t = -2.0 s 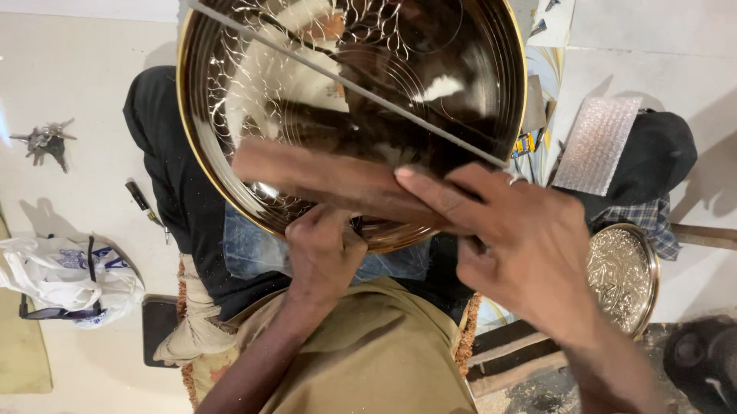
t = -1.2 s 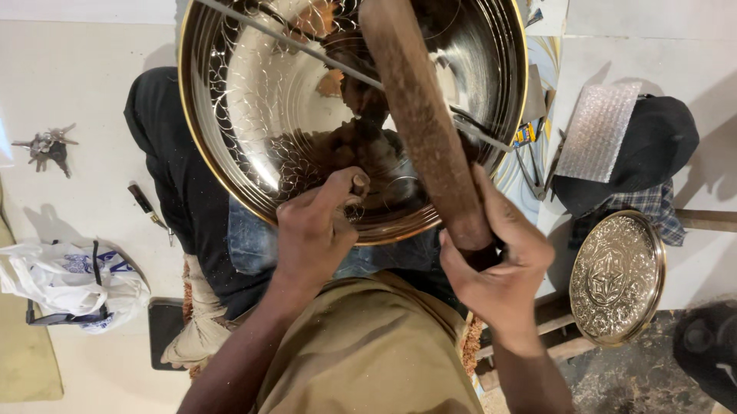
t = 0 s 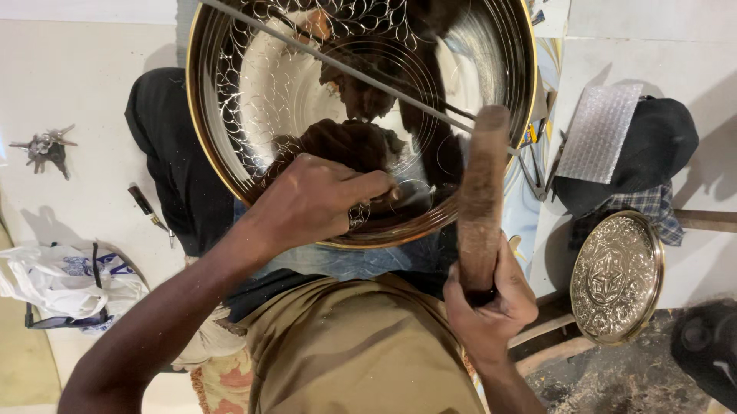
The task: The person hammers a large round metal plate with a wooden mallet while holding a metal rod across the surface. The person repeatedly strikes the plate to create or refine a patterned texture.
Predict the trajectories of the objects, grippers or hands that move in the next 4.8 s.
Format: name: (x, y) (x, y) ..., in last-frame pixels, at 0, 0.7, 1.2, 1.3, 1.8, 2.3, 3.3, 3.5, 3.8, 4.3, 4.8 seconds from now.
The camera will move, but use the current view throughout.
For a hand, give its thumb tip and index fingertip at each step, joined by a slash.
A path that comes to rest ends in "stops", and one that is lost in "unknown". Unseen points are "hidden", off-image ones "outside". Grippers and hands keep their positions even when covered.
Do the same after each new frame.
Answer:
wooden mallet stick: (483, 205) (385, 174) (358, 161) (453, 131) (444, 167) (405, 176) (440, 132) (429, 168) (507, 218) (478, 238) (461, 241)
small metal engraving chisel: (389, 191) (361, 187) (338, 184) (333, 183) (376, 194) (387, 195) (408, 198) (415, 206) (420, 225) (428, 224) (414, 228)
left hand: (345, 190)/(393, 178) (337, 213)/(350, 184) (338, 203)/(340, 173) (342, 193)/(343, 176) (369, 205)/(383, 182) (367, 210)/(373, 197) (379, 218)/(410, 189) (384, 216)/(429, 185) (388, 217)/(427, 209) (417, 218)/(441, 220) (403, 213)/(443, 218)
right hand: (454, 272)/(490, 227) (472, 239)/(452, 173) (486, 219)/(448, 162) (473, 219)/(479, 153) (474, 256)/(501, 195) (485, 203)/(422, 135) (502, 211)/(501, 143) (499, 256)/(501, 197) (492, 258)/(530, 215) (459, 300)/(494, 260) (474, 286)/(499, 261)

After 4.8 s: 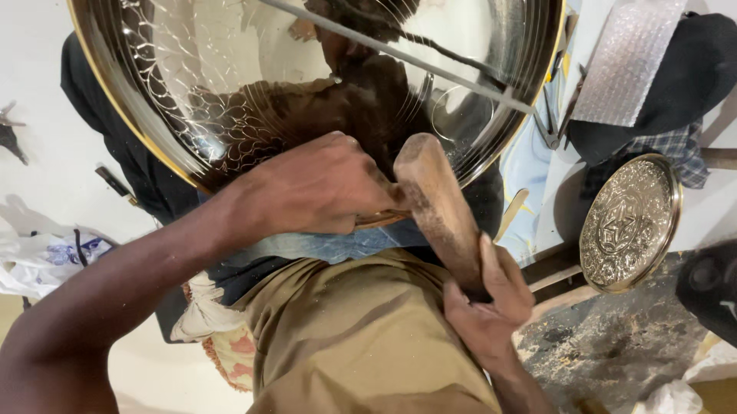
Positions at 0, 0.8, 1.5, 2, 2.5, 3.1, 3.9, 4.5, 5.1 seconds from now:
wooden mallet stick: (446, 219) (462, 178) (351, 113) (385, 152) (418, 149) (479, 208) (452, 225) (442, 185) (402, 163)
small metal engraving chisel: (389, 214) (352, 157) (357, 181) (372, 184) (386, 186) (408, 205) hidden hidden hidden
left hand: (376, 197)/(422, 200) (352, 174)/(370, 160) (344, 183)/(349, 162) (353, 197)/(369, 169) (369, 203)/(403, 169) (393, 192)/(418, 190) (394, 190)/(421, 193) (362, 194)/(406, 168) (346, 206)/(388, 159)
right hand: (461, 267)/(488, 241) (456, 257)/(491, 202) (475, 222)/(476, 153) (492, 187)/(431, 112) (502, 229)/(502, 172) (458, 267)/(495, 229) (456, 270)/(481, 252) (484, 246)/(512, 203) (480, 231)/(509, 154)

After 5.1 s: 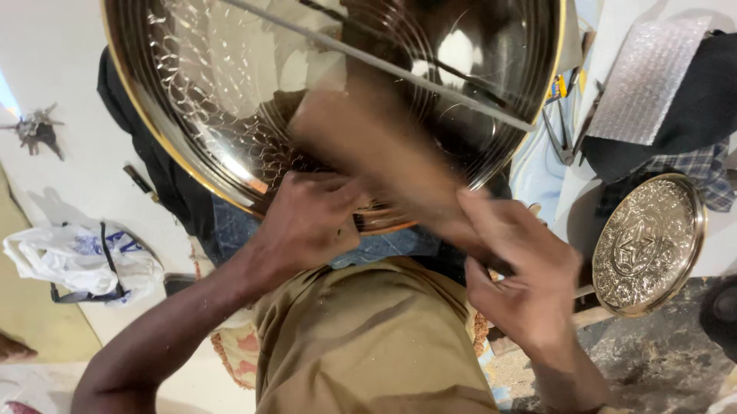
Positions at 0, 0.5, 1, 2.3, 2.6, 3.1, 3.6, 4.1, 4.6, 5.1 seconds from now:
wooden mallet stick: (397, 178) (436, 136) (331, 103) (430, 177) (522, 211) (466, 220) (456, 224) (524, 197) (408, 179) (445, 117)
small metal engraving chisel: hidden (336, 173) (353, 184) hidden (415, 191) (415, 207) (406, 199) (396, 191) (355, 179) (305, 165)
left hand: (344, 217)/(385, 174) (331, 183)/(345, 162) (334, 192)/(347, 161) (395, 211)/(410, 174) (385, 201)/(405, 187) (367, 189)/(423, 199) (358, 203)/(418, 205) (349, 203)/(407, 179) (344, 214)/(375, 171) (323, 188)/(322, 161)
right hand: (473, 247)/(499, 173) (460, 238)/(486, 174) (469, 230)/(467, 152) (487, 261)/(513, 201) (481, 265)/(531, 227) (441, 286)/(485, 241) (464, 277)/(513, 250) (480, 274)/(529, 213) (487, 262)/(483, 165) (454, 230)/(482, 134)

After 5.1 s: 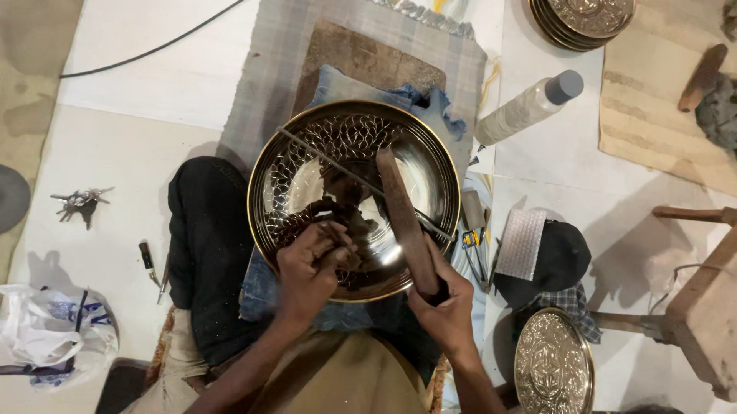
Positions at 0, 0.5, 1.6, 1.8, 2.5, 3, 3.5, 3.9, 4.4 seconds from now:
wooden mallet stick: (408, 227) (383, 216) (384, 219) (392, 221) (415, 268) (423, 295) (403, 287) (401, 262) (402, 235)
small metal engraving chisel: (337, 237) (351, 247) (368, 248) (368, 247) (383, 256) (384, 272) (379, 263) (375, 256) (370, 248)
left hand: (343, 251)/(347, 236) (346, 265)/(353, 236) (352, 270)/(364, 242) (348, 266)/(365, 240) (355, 267)/(387, 256) (358, 259)/(394, 267) (357, 259)/(393, 265) (362, 269)/(381, 249) (342, 262)/(367, 241)
right hand: (410, 290)/(424, 236) (419, 276)/(415, 220) (432, 277)/(409, 214) (437, 281)/(421, 221) (428, 325)/(442, 277) (408, 342)/(440, 309) (408, 328)/(437, 305) (425, 313)/(442, 272) (435, 289)/(432, 241)

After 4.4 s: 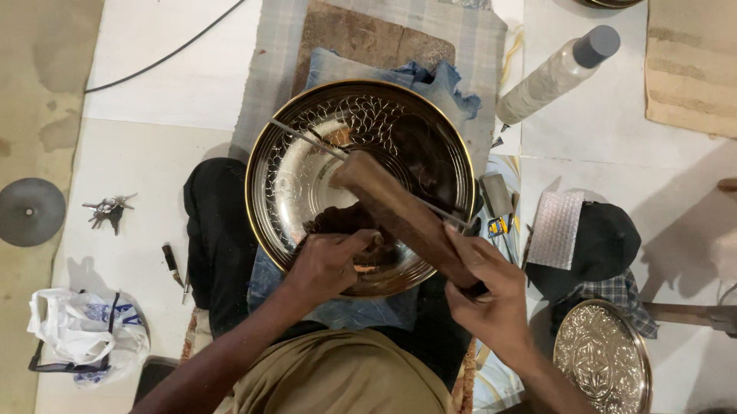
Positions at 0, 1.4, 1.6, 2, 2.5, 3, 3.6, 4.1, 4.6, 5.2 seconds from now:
wooden mallet stick: (409, 224) (370, 195) (358, 182) (344, 216) (391, 210) (437, 263) (452, 292) (394, 233) (364, 219) (338, 206)
small metal engraving chisel: (377, 241) (351, 233) (352, 233) (362, 235) (375, 238) (393, 246) (392, 260) hidden hidden hidden
left hand: (347, 259)/(372, 233) (344, 244)/(352, 221) (346, 248)/(350, 222) (354, 257)/(353, 231) (355, 253)/(373, 226) (355, 242)/(392, 238) (359, 246)/(389, 250) (342, 248)/(360, 235) (346, 258)/(349, 240) (337, 250)/(338, 233)
right hand: (451, 286)/(443, 230) (420, 257)/(405, 197) (425, 248)/(399, 179) (419, 259)/(374, 200) (445, 274)/(429, 215) (427, 321)/(454, 277) (425, 325)/(458, 293) (442, 293)/(433, 233) (439, 264)/(399, 203) (413, 264)/(380, 195)

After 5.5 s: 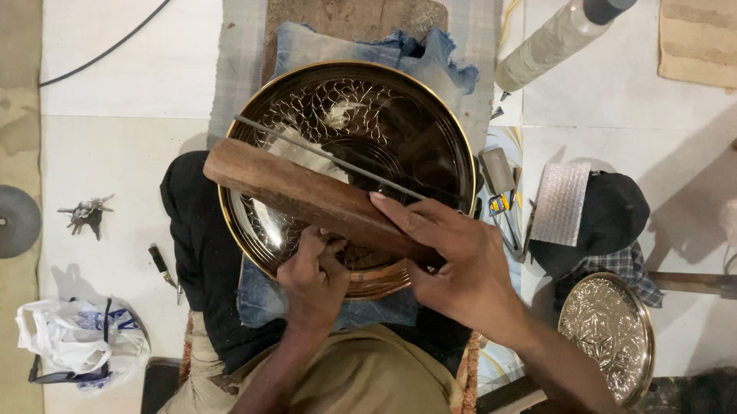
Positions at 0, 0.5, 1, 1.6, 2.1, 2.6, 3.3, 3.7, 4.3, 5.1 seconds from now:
wooden mallet stick: (325, 205) (317, 223) (355, 201) (433, 270) (442, 307) (424, 255) (492, 257) (441, 250) (366, 241) (389, 224)
small metal engraving chisel: (329, 236) hidden hidden (385, 247) (381, 267) (372, 243) (320, 219) (362, 248) (367, 250) (373, 254)
left hand: (325, 247)/(322, 223) (331, 254)/(332, 236) (336, 252)/(346, 225) (339, 244)/(384, 238) (343, 259)/(379, 257) (341, 243)/(380, 232) (334, 235)/(331, 212) (351, 258)/(362, 235) (353, 268)/(365, 255) (357, 267)/(377, 259)
right hand: (413, 266)/(380, 192) (409, 262)/(341, 198) (436, 274)/(399, 201) (427, 329)/(456, 286) (426, 330)/(451, 315) (431, 319)/(448, 270) (436, 322)/(464, 279) (428, 311)/(449, 271) (454, 291)/(414, 229) (450, 278)/(418, 224)

